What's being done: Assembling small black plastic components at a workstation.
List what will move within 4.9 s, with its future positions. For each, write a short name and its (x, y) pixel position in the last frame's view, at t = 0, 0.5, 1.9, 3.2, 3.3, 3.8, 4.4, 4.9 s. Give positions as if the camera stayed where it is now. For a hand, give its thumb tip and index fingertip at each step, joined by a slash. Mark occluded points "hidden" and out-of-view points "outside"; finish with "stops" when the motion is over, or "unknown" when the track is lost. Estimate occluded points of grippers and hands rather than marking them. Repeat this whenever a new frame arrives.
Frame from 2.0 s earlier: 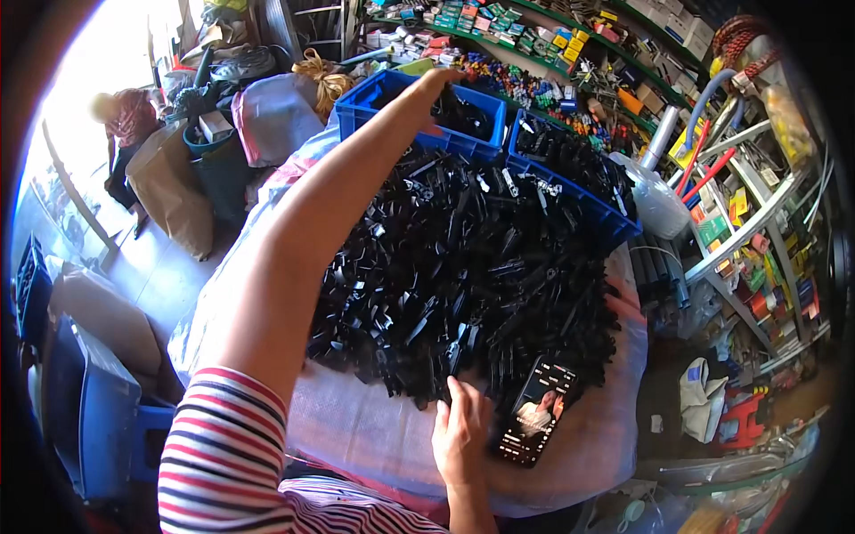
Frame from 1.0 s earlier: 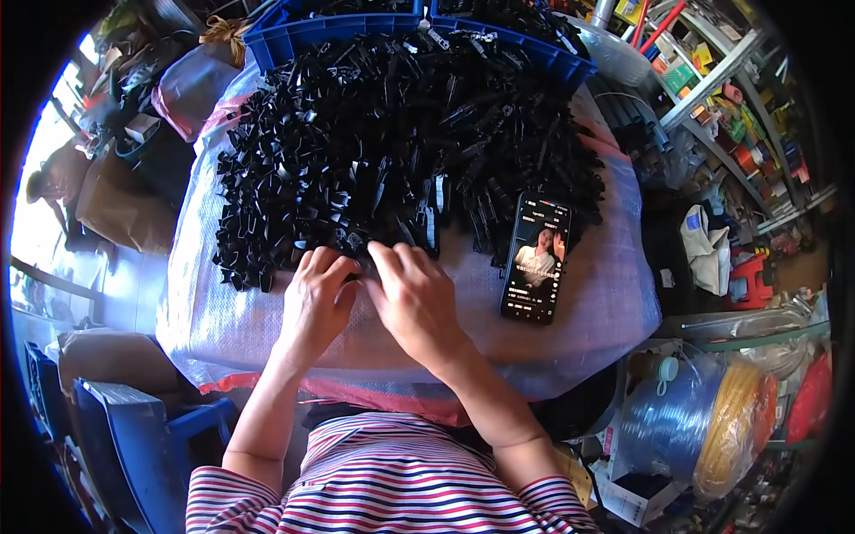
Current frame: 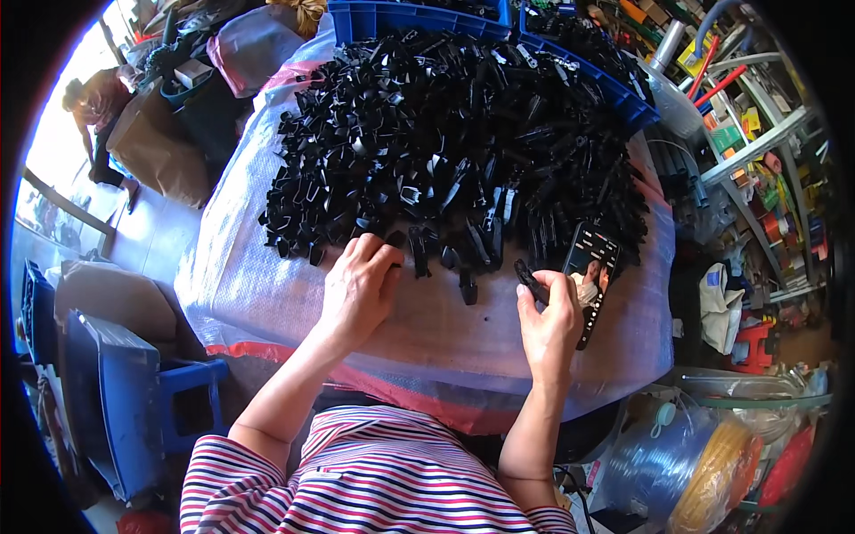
long black plastic clip: (530, 282) (436, 331) (456, 314) (410, 282) (410, 280) (411, 287) (418, 299) (364, 254)
long black plastic clip: hidden hidden hidden (473, 330) (479, 325) (478, 324) (467, 320) (384, 251)
left hand: (392, 271)/(396, 261) (427, 306)/(418, 285) (433, 293)/(434, 291) (445, 285)/(449, 281) (443, 288)/(448, 283) (444, 288)/(452, 292) (457, 305)/(454, 301) (400, 264)/(399, 247)
right hand: (523, 289)/(538, 277) (427, 332)/(432, 287) (453, 315)/(456, 316) (466, 338)/(480, 319) (468, 335)/(481, 318) (472, 331)/(482, 316) (469, 323)/(472, 326) (487, 250)/(499, 240)

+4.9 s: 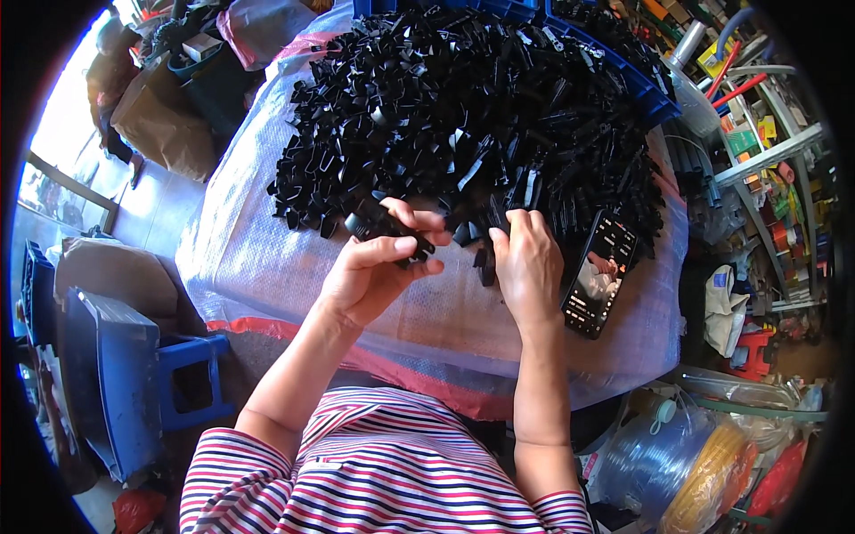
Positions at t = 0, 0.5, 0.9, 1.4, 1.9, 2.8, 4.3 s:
long black plastic clip: (374, 230) (416, 258) (441, 275) (436, 275) (429, 274) (431, 273) (372, 247)
long black plastic clip: (395, 227) (434, 238) (456, 244) (454, 252) (451, 260) (452, 266) (393, 236)
long black plastic clip: (498, 216) (516, 303) (504, 298) (511, 307) (494, 312) (491, 309) hidden
left hand: (412, 241)/(412, 223) (464, 273)/(482, 254) (443, 279)/(460, 261) (445, 294)/(453, 267) (478, 299)/(481, 275) (478, 291)/(477, 280) (414, 268)/(417, 246)
right hand: (499, 231)/(512, 221) (491, 323)/(517, 314) (490, 314)/(515, 299) (494, 308)/(509, 292) (472, 319)/(490, 292) (496, 316)/(495, 310) (493, 254)/(494, 245)

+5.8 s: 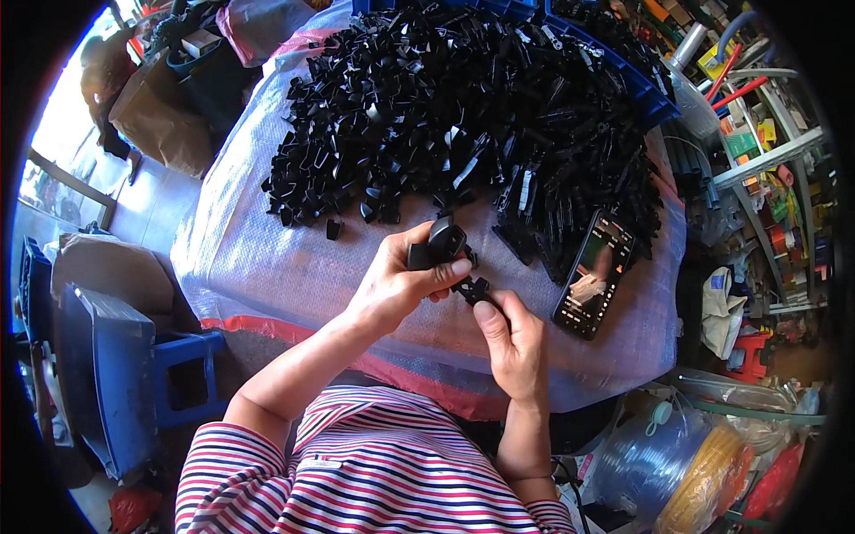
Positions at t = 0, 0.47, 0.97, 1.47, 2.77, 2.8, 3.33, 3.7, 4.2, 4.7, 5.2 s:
long black plastic clip: (422, 255) (387, 276) (432, 34) hidden hidden hidden hidden hidden hidden hidden hidden
long black plastic clip: (481, 296) (440, 248) hidden hidden hidden hidden hidden hidden hidden hidden hidden
long black plastic clip: hidden hidden hidden (492, 240) (490, 294) (488, 294) (468, 295) (437, 264) (424, 244) (411, 223) (411, 234)
long black plastic clip: hidden hidden hidden hidden hidden hidden hidden hidden (506, 238) (516, 289) (479, 285)
left hand: (469, 270)/(458, 263) (421, 261)/(433, 244) outside/(442, 14) (486, 61)/(492, 62) (442, 246)/(449, 253) (443, 247)/(448, 254) (447, 261)/(449, 267) (435, 262)/(444, 255) (446, 236)/(455, 228) (458, 247)/(461, 238) (450, 238)/(458, 258)
right hand: (481, 305)/(481, 304) (435, 269)/(455, 240) (499, 249)/(503, 234) (489, 250)/(501, 223) (494, 302)/(494, 286) (491, 303)/(492, 288) (476, 307)/(478, 298) (446, 283)/(453, 282) (499, 260)/(520, 225) (515, 298)/(518, 266) (484, 300)/(485, 289)

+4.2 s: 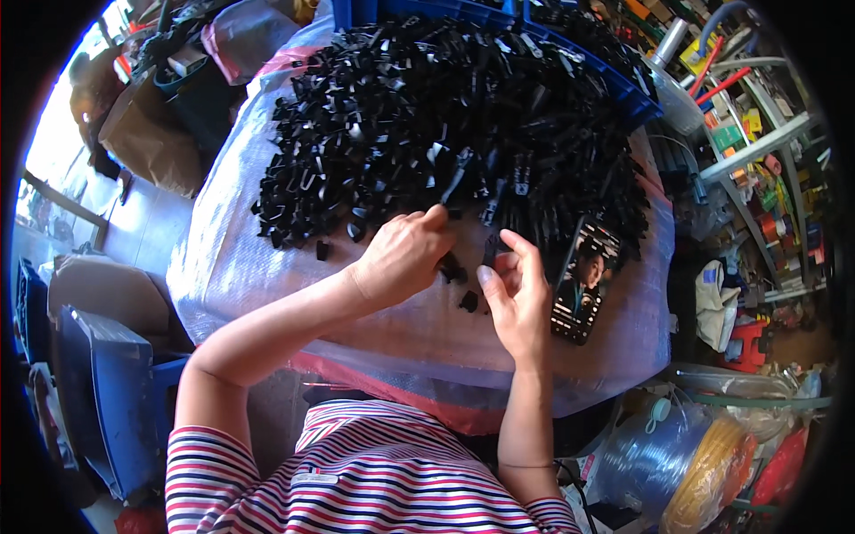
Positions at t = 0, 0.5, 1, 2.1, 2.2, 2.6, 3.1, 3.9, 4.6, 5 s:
long black plastic clip: (410, 260) (396, 241) (397, 252) (385, 242) (391, 242) (410, 241) (381, 224) (400, 261) (405, 289) (327, 246)
long black plastic clip: (492, 250) (502, 301) (467, 298) (404, 244) (409, 243) (430, 239) (404, 226) (419, 255) (425, 277) (346, 243)
long black plastic clip: hidden (524, 272) (524, 272) (511, 283) (510, 296) (494, 318) (464, 316) (481, 303) (460, 300) hidden
left hand: (433, 250)/(441, 242) (444, 262)/(447, 253) (436, 253)/(444, 272) (429, 260)/(434, 246) (449, 282)/(458, 263) (438, 258)/(441, 236) (423, 252)/(428, 232) (443, 267)/(447, 267) (453, 288)/(450, 283) (360, 248)/(369, 229)
right hand: (486, 272)/(506, 236) (502, 310)/(504, 278) (472, 313)/(472, 301) (515, 292)/(525, 275) (503, 302)/(517, 284) (472, 321)/(491, 301) (449, 322)/(457, 297) (468, 311)/(478, 290) (461, 308)/(467, 308) (511, 241)/(524, 227)

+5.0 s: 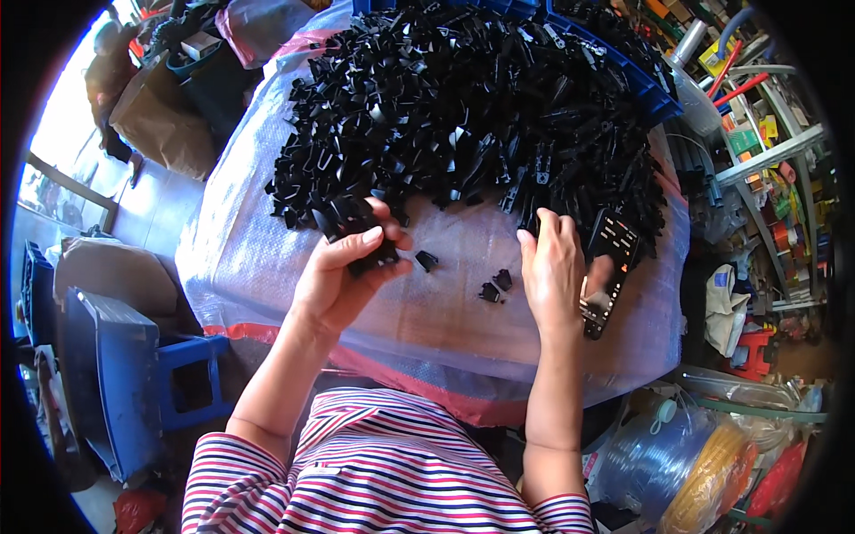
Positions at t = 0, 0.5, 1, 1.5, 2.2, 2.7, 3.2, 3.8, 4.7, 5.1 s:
long black plastic clip: (341, 230) (369, 243) (397, 255) (405, 236) (408, 247) (411, 246) (408, 255) (371, 224) hidden hidden
long black plastic clip: (361, 227) (390, 239) (418, 251) (426, 240) (429, 244) (432, 243) (428, 251) hidden hidden hidden
long black plastic clip: hidden (515, 261) (479, 304) (513, 295) (492, 296) (492, 296) (486, 296) hidden hidden hidden
long black plastic clip: hidden (489, 244) (489, 244) (489, 244) (489, 244) (489, 244) (489, 244) (502, 236) (520, 225) (532, 292)
small black plastic cap: (426, 260) (425, 270) (442, 269) (462, 269) (469, 279) hidden hidden hidden hidden hidden
left hand: (374, 233)/(384, 213) (408, 271)/(422, 254) (456, 286)/(447, 262) (454, 254)/(453, 246) (471, 275)/(460, 258) (474, 274)/(462, 259) (471, 278)/(458, 264) (404, 213)/(411, 202) (350, 182)/(348, 175) (370, 248)/(387, 225)
right hand: (527, 231)/(541, 217) (518, 265)/(526, 246) (447, 307)/(464, 277) (480, 301)/(509, 273) (497, 303)/(499, 298) (499, 303)/(500, 299) (491, 301)/(493, 300) (472, 260)/(463, 224) (524, 246)/(518, 222) (525, 306)/(529, 285)

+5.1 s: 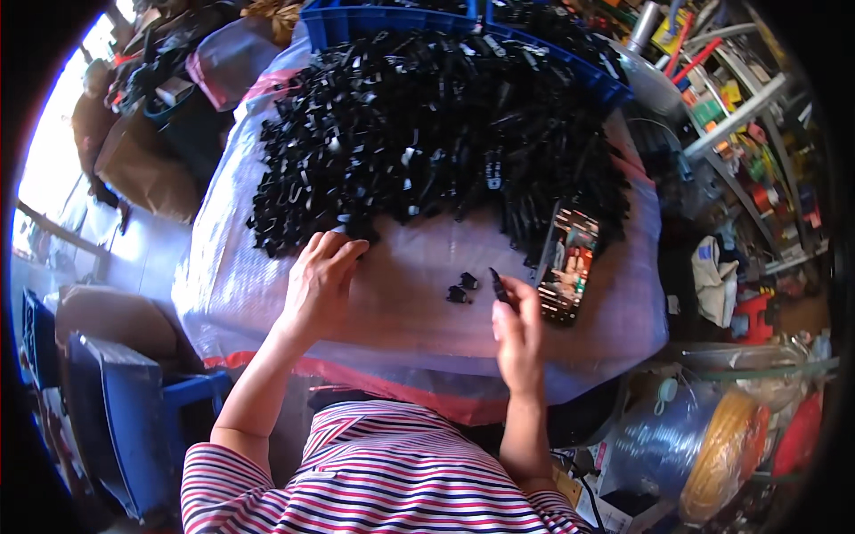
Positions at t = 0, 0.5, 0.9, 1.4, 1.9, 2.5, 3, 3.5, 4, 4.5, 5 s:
long black plastic clip: (501, 290) (444, 264) (484, 263) (462, 278) (458, 322) (485, 303) (459, 304) (426, 286) (390, 266) (385, 267) (380, 268)
small black plastic cap: hidden hidden hidden hidden hidden hidden hidden hidden (430, 300) (436, 320) (422, 265)
left hand: (347, 267)/(359, 244) (357, 223)/(344, 167) (383, 247)/(391, 212) (412, 278)/(429, 254) (431, 283)/(446, 268) (429, 265)/(437, 267) (434, 278)/(439, 280) (424, 284)/(427, 274) (416, 269)/(422, 256) (417, 323)/(430, 304) (409, 264)/(415, 257)
right hand: (494, 304)/(497, 284) (436, 272)/(452, 253) (479, 270)/(485, 254) (453, 281)/(459, 264) (434, 307)/(450, 278) (470, 313)/(469, 294) (465, 314)/(467, 304) (437, 296)/(438, 300) (475, 225)/(467, 208) (470, 224)/(472, 214) (472, 251)/(479, 234)

